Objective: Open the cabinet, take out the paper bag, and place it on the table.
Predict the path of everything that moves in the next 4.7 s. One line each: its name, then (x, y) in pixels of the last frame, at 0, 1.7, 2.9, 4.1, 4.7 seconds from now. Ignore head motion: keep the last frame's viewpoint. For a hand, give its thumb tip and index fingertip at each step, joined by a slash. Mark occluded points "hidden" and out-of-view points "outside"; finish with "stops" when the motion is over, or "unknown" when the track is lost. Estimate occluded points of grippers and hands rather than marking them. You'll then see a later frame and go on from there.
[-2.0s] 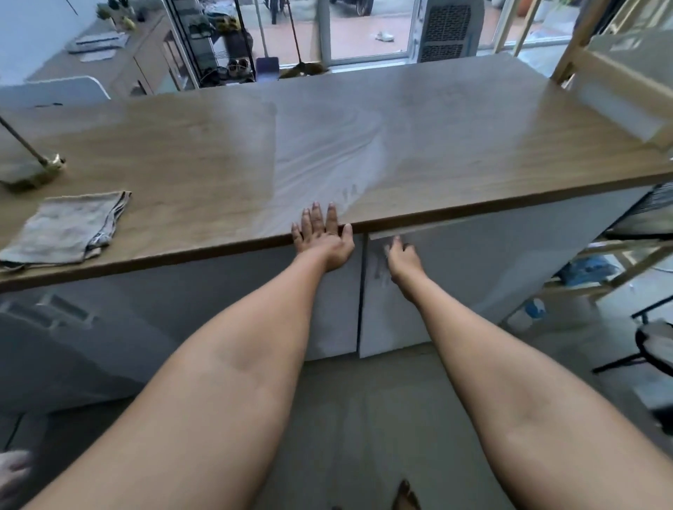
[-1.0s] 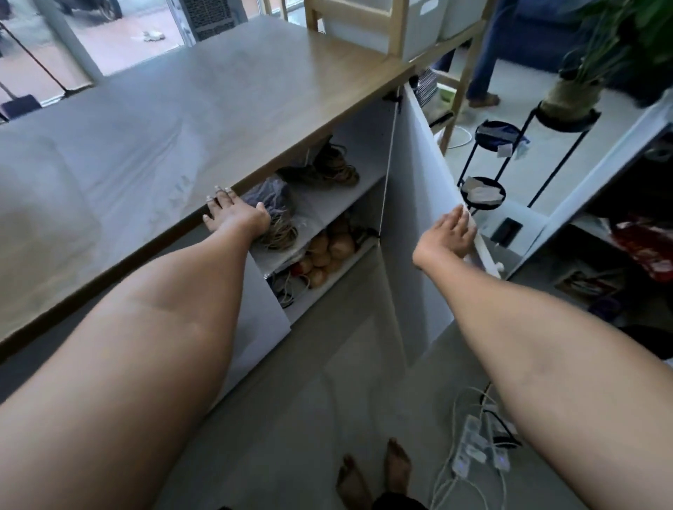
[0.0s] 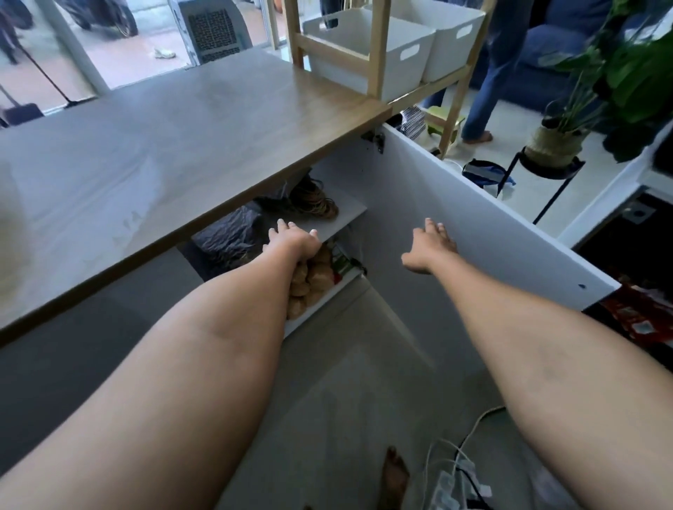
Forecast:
white cabinet door: (473, 252) (439, 212) stops
opened plastic pack of brown paper bags: (305, 198) (295, 190) (335, 240) (358, 95) (266, 63)
left hand: (312, 230)/(285, 222) (279, 186)/(290, 200) (322, 231)/(326, 241) (341, 66)/(334, 97) (245, 32)/(243, 67)
right hand: (410, 255)/(420, 226) (318, 167)/(316, 186) (346, 217)/(342, 239) (386, 58)/(379, 91) (279, 22)/(284, 53)

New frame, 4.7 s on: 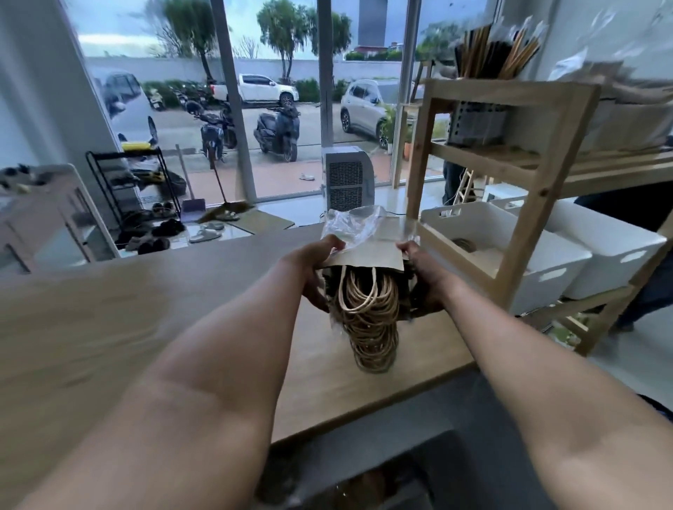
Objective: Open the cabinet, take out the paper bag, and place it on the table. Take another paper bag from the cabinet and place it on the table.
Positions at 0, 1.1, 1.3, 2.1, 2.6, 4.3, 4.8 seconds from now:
opened plastic pack of brown paper bags: (365, 276) (337, 234) stops
fully plastic-wrapped pack of brown paper bags: hidden hidden hidden hidden hidden (274, 432) (308, 503)
left hand: (350, 248)/(338, 272) (324, 218)/(327, 235) (323, 215)/(321, 233) (385, 254)/(366, 263) (475, 406)/(439, 400) (245, 420)/(254, 437) (281, 472)/(282, 502)
right hand: (391, 241)/(388, 267) (346, 204)/(350, 224) (351, 198)/(354, 217) (428, 260)/(431, 262) (505, 404)/(504, 407) (297, 413)/(302, 424) (339, 476)/(346, 494)

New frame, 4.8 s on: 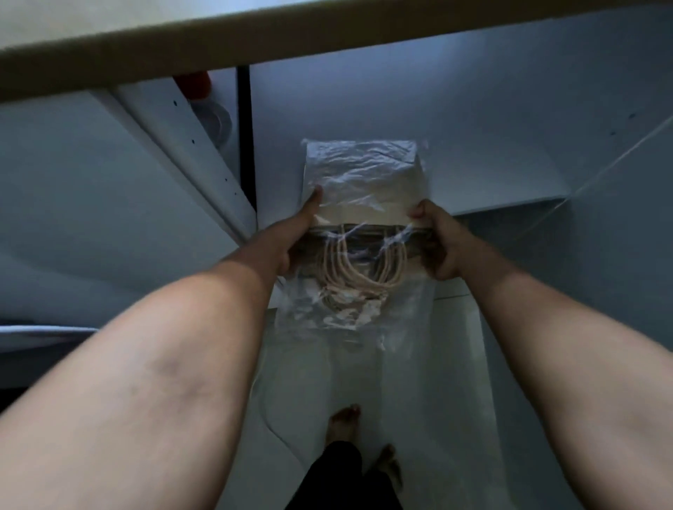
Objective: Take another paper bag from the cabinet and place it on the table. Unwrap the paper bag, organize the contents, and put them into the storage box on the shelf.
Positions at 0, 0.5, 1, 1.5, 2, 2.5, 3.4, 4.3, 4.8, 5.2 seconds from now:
fully plastic-wrapped pack of brown paper bags: (360, 226) (439, 279) outside hidden hidden hidden hidden outside outside outside
left hand: (327, 188)/(325, 223) (422, 238)/(398, 266) (643, 242)/(518, 288) unknown
right hand: (405, 211)/(411, 230) (480, 283)/(478, 296) outside unknown

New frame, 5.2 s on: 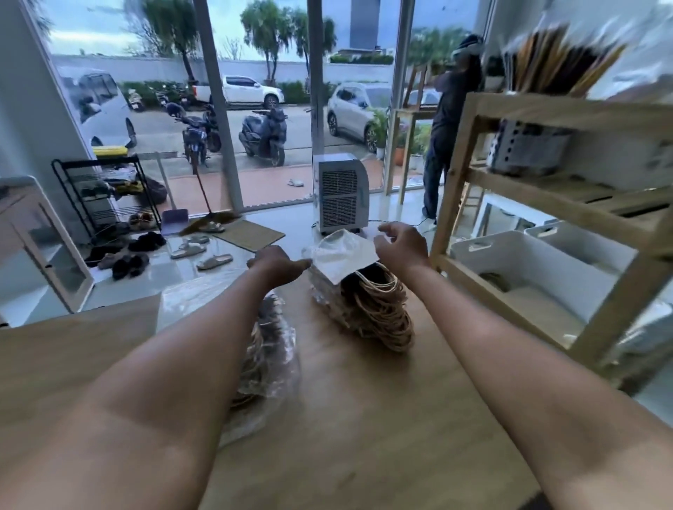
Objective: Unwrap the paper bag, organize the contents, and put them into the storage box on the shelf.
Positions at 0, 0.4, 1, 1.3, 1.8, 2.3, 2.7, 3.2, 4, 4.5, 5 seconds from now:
opened plastic pack of brown paper bags: (357, 286) (366, 284) (364, 283) (363, 282) (366, 282) (366, 283) (366, 283) (365, 279) (366, 292) (362, 290) (398, 302)
loose stack of brown paper bags: hidden hidden hidden hidden hidden hidden hidden hidden (374, 269) (404, 273) (461, 275)
left hand: (314, 258)/(280, 272) (372, 247)/(331, 255) (345, 253)/(336, 254) (337, 247)/(326, 262) (336, 251)/(333, 269) (335, 251)/(328, 268) (336, 249)/(333, 268) (332, 248)/(326, 264) (327, 248)/(320, 265) (340, 262)/(333, 269) (364, 255)/(318, 277)
right hand: (378, 236)/(377, 229) (412, 251)/(411, 254) (369, 244)/(380, 259) (368, 249)/(383, 261) (365, 252)/(383, 262) (361, 252)/(372, 261) (360, 258)/(367, 268) (356, 253)/(362, 264) (379, 266)/(382, 275) (407, 285)/(406, 288) (473, 295)/(455, 295)

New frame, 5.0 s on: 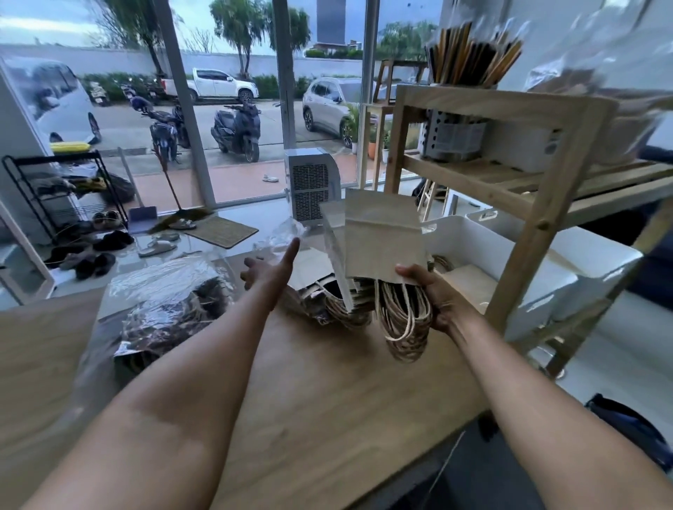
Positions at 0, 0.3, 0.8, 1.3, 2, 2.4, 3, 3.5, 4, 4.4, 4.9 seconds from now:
loose stack of brown paper bags: (384, 252) (399, 303) (371, 357) (357, 365) (364, 371) (364, 366) (370, 368) (367, 366) (369, 365) (364, 343) (373, 327)
left hand: (299, 239)/(260, 263) (321, 237)/(323, 285) (330, 395)/(326, 369) (336, 407)/(312, 353) (350, 380)/(346, 304) (346, 380)/(349, 316) (344, 375)/(348, 310) (344, 378)/(345, 314) (348, 378)/(347, 317) (345, 366)/(335, 318) (370, 365)/(353, 329)
right hand: (391, 269)/(383, 272) (433, 321)/(417, 310) (432, 371)/(402, 319) (391, 374)/(389, 295) (389, 385)/(382, 300) (398, 384)/(383, 309) (407, 358)/(393, 344) (403, 334)/(396, 331) (396, 304)/(405, 336) (482, 305)/(446, 290) (404, 337)/(391, 302)

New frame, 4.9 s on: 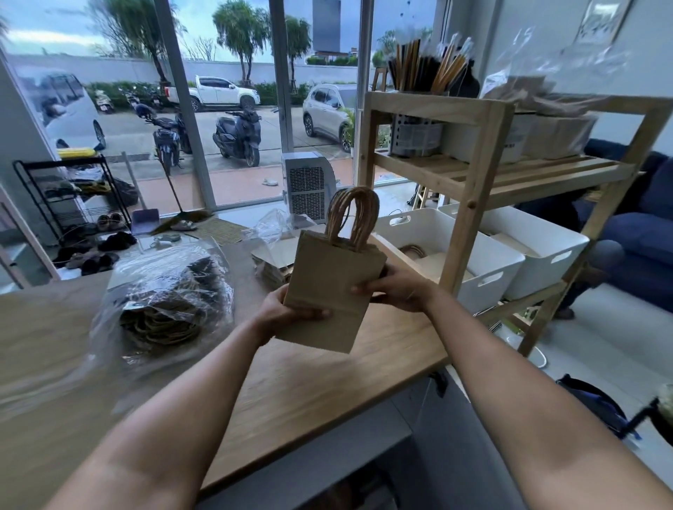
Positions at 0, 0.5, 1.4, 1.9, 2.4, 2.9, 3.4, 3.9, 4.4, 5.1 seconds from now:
loose stack of brown paper bags: (331, 289) (331, 305) (554, 359) (611, 320) (574, 238) (570, 228) (590, 256) (585, 250) (535, 242) (518, 236)
left hand: (327, 318)/(317, 293) (317, 338)/(305, 297) (537, 350)/(517, 327) (599, 302)/(594, 312) (566, 229)/(566, 241) (577, 223)/(565, 238) (583, 241)/(585, 250) (583, 234)/(579, 248) (534, 223)/(507, 238) (517, 218)/(485, 239)
right hand: (355, 295)/(348, 270) (357, 321)/(351, 267) (593, 363)/(581, 339) (647, 308)/(643, 315) (622, 220)/(594, 240) (619, 225)/(614, 227) (637, 246)/(616, 244) (627, 240)/(615, 240) (609, 232)/(595, 242) (600, 242)/(584, 241)

